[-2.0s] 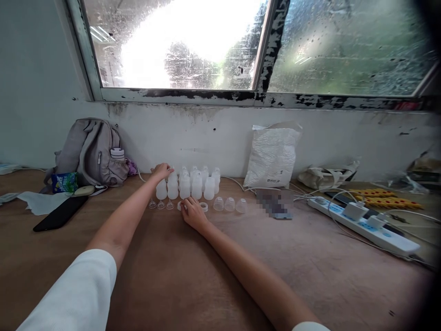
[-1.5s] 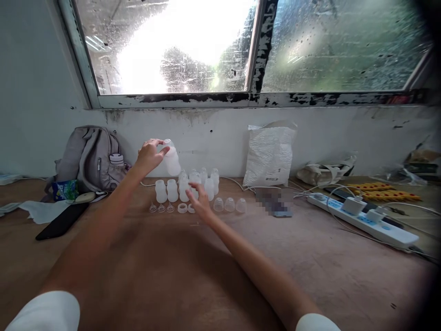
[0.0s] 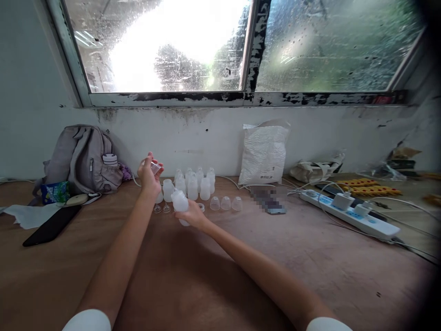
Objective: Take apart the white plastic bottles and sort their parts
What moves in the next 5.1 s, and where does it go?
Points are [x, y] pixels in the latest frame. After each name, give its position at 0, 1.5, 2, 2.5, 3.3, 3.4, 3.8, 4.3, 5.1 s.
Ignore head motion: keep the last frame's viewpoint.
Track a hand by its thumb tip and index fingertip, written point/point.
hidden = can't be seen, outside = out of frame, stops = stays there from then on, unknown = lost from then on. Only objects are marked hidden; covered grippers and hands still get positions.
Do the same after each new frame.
white plastic bottle body: [182, 211] [226, 235] [225, 234] [221, 220] [223, 213] [225, 213] [227, 214] [232, 204] [234, 206]
clear dome bottle cap: [156, 167] hidden hidden hidden hidden hidden hidden [218, 214] [218, 214]
white screw collar ring: [178, 196] [221, 214] [220, 212] [216, 209] [209, 200] [211, 199] [213, 199] [216, 200] [216, 202]
clear silicone nipple: [175, 189] [219, 206] [219, 204] hidden hidden hidden [207, 195] [209, 200] [209, 201]
left hand: [155, 155]/[156, 157] [229, 214]/[232, 212] [232, 214]/[229, 214] [226, 208]/[222, 208] [213, 189]/[216, 194] [214, 189]/[218, 195] [219, 192]/[221, 196] [221, 209]/[223, 197] [220, 209]/[217, 198]
right hand: [175, 209]/[179, 205] [220, 235]/[216, 232] [216, 237]/[214, 231] [213, 227]/[213, 215] [226, 209]/[217, 226] [227, 206]/[217, 224] [231, 203]/[220, 221] [237, 196]/[233, 200] [241, 196]/[235, 198]

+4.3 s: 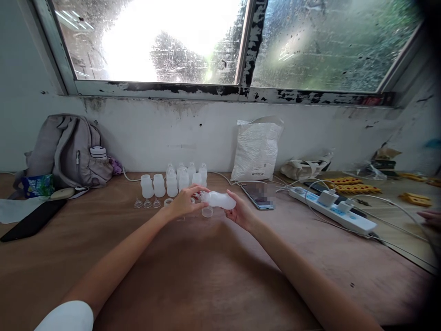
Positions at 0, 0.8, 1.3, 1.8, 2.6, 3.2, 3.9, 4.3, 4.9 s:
white plastic bottle body: [221, 200] [223, 203] [221, 198] [222, 196] [174, 159] [155, 174] [154, 174] [151, 178] [151, 178]
white screw collar ring: [205, 197] [205, 199] [200, 199] [193, 221] [191, 222] [191, 222] [191, 222] [191, 222] [177, 220]
clear silicone nipple: [197, 196] [198, 198] hidden hidden [192, 216] [192, 216] [192, 216] [192, 216] [172, 220]
left hand: [209, 206]/[212, 193] [208, 205]/[207, 194] [203, 191]/[203, 197] [201, 222]/[197, 213] [171, 146]/[167, 144] [158, 166]/[157, 166] [158, 165]/[156, 169] [166, 179]/[169, 181] [184, 228]/[183, 215]
right hand: [227, 192]/[223, 196] [230, 193]/[224, 195] [228, 200]/[228, 190] [228, 197]/[231, 189] [221, 203]/[220, 204] [221, 206]/[220, 208] [213, 212]/[214, 215] [199, 218]/[200, 217] [182, 220]/[183, 217]

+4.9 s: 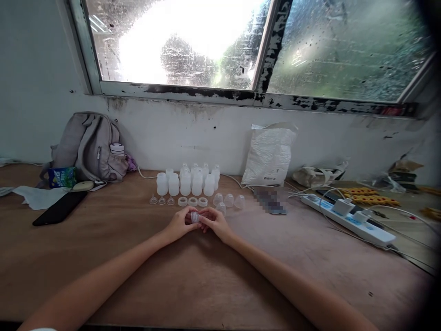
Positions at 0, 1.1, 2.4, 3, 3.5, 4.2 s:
white screw collar ring: [194, 217] [196, 220] [193, 217] [198, 222] [193, 222] [182, 211]
clear silicone nipple: [189, 217] [191, 220] [204, 218] [197, 215] [163, 204] [149, 208]
left hand: [201, 225]/[199, 213] [202, 230]/[200, 217] [198, 220]/[198, 212] [201, 225]/[198, 211] [170, 205]/[170, 200] [152, 209]/[149, 203]
right hand: [200, 218]/[199, 215] [202, 221]/[202, 218] [209, 218]/[207, 213] [204, 215]/[203, 212] [195, 228]/[191, 224] [189, 216]/[182, 213]

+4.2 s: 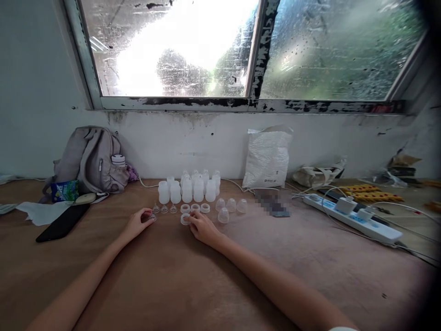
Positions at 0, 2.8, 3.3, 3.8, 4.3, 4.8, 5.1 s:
white plastic bottle body: [185, 180] [185, 180] [184, 175] [194, 173] [200, 209] [214, 205] [214, 209]
clear dome bottle cap: [185, 173] [185, 173] [179, 162] [184, 156] [206, 185] [218, 185] [220, 187]
white screw collar ring: hidden hidden hidden [184, 160] [203, 192] [215, 193] [218, 194]
left hand: [155, 219]/[152, 212] [190, 171]/[185, 172] [184, 163]/[181, 163] [183, 151]/[182, 150] [199, 176]/[203, 178] [218, 214]/[216, 210] [217, 214]/[221, 212]

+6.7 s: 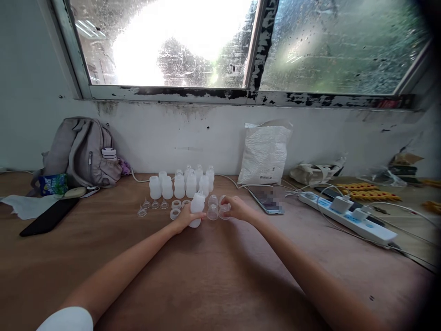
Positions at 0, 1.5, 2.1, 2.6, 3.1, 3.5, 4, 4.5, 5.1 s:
white plastic bottle body: [196, 212] [191, 207] [191, 215] [190, 200] [170, 174] [163, 161] [166, 150] [172, 174] [171, 178]
white screw collar ring: [199, 198] [202, 187] [205, 199] [213, 197] [200, 225] stops
clear silicone nipple: [201, 191] [204, 180] [210, 193] [205, 206] [200, 218] stops
left hand: [207, 214]/[203, 211] [191, 209]/[201, 209] [195, 219]/[200, 218] [193, 203]/[199, 199] [174, 174]/[166, 159] [166, 157]/[155, 152] [167, 142]/[166, 143] [176, 168]/[174, 168] [175, 176]/[174, 176]
right hand: [225, 215]/[222, 206] [206, 193]/[201, 190] [207, 191]/[213, 197] [214, 194]/[216, 193] [201, 217]/[200, 217] [199, 212]/[200, 212] [197, 204]/[201, 206] [199, 202]/[201, 204] [203, 208]/[201, 209]

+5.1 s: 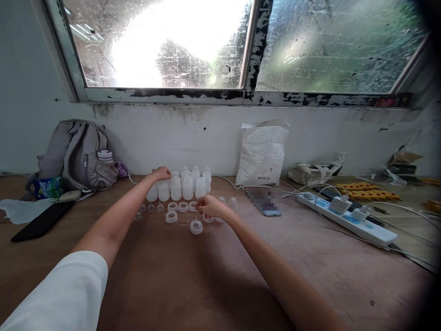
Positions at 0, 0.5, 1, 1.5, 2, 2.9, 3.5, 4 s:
white screw collar ring: [196, 228] [196, 228] [195, 229] [177, 216] [178, 218] [176, 215] [174, 221] [175, 222]
clear silicone nipple: [196, 222] [196, 222] [195, 222] [172, 217] [173, 218] [173, 215] [173, 220] [173, 221]
left hand: [171, 178]/[171, 178] [172, 173]/[170, 175] [177, 201]/[182, 202] [181, 220]/[179, 209] [183, 225]/[181, 213] [177, 213]/[172, 212] [171, 211]/[175, 219] [172, 211]/[176, 220]
right hand: [199, 210]/[197, 212] [189, 216]/[197, 219] [197, 230]/[195, 223] [180, 215]/[181, 212] [182, 219]/[183, 216] [182, 216]/[183, 212] [174, 227]/[176, 223] [179, 227]/[177, 225]

